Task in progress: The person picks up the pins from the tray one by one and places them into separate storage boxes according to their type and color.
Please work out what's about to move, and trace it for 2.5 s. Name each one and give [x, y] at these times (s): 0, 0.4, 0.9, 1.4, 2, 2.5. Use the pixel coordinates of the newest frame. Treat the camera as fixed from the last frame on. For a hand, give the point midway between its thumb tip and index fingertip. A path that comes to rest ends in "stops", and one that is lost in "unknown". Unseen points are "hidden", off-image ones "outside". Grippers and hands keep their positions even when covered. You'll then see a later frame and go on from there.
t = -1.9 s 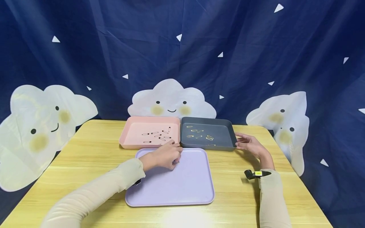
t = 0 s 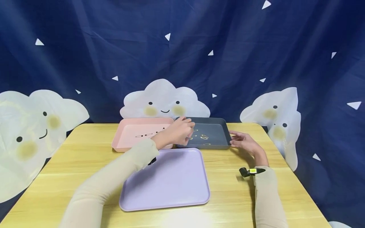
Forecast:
small gold safety pin: [190, 139] [199, 129] [204, 120] [207, 121] [205, 127] [206, 130]
left hand: [186, 139] [194, 127] [199, 119] [202, 121] [202, 124] [203, 128]

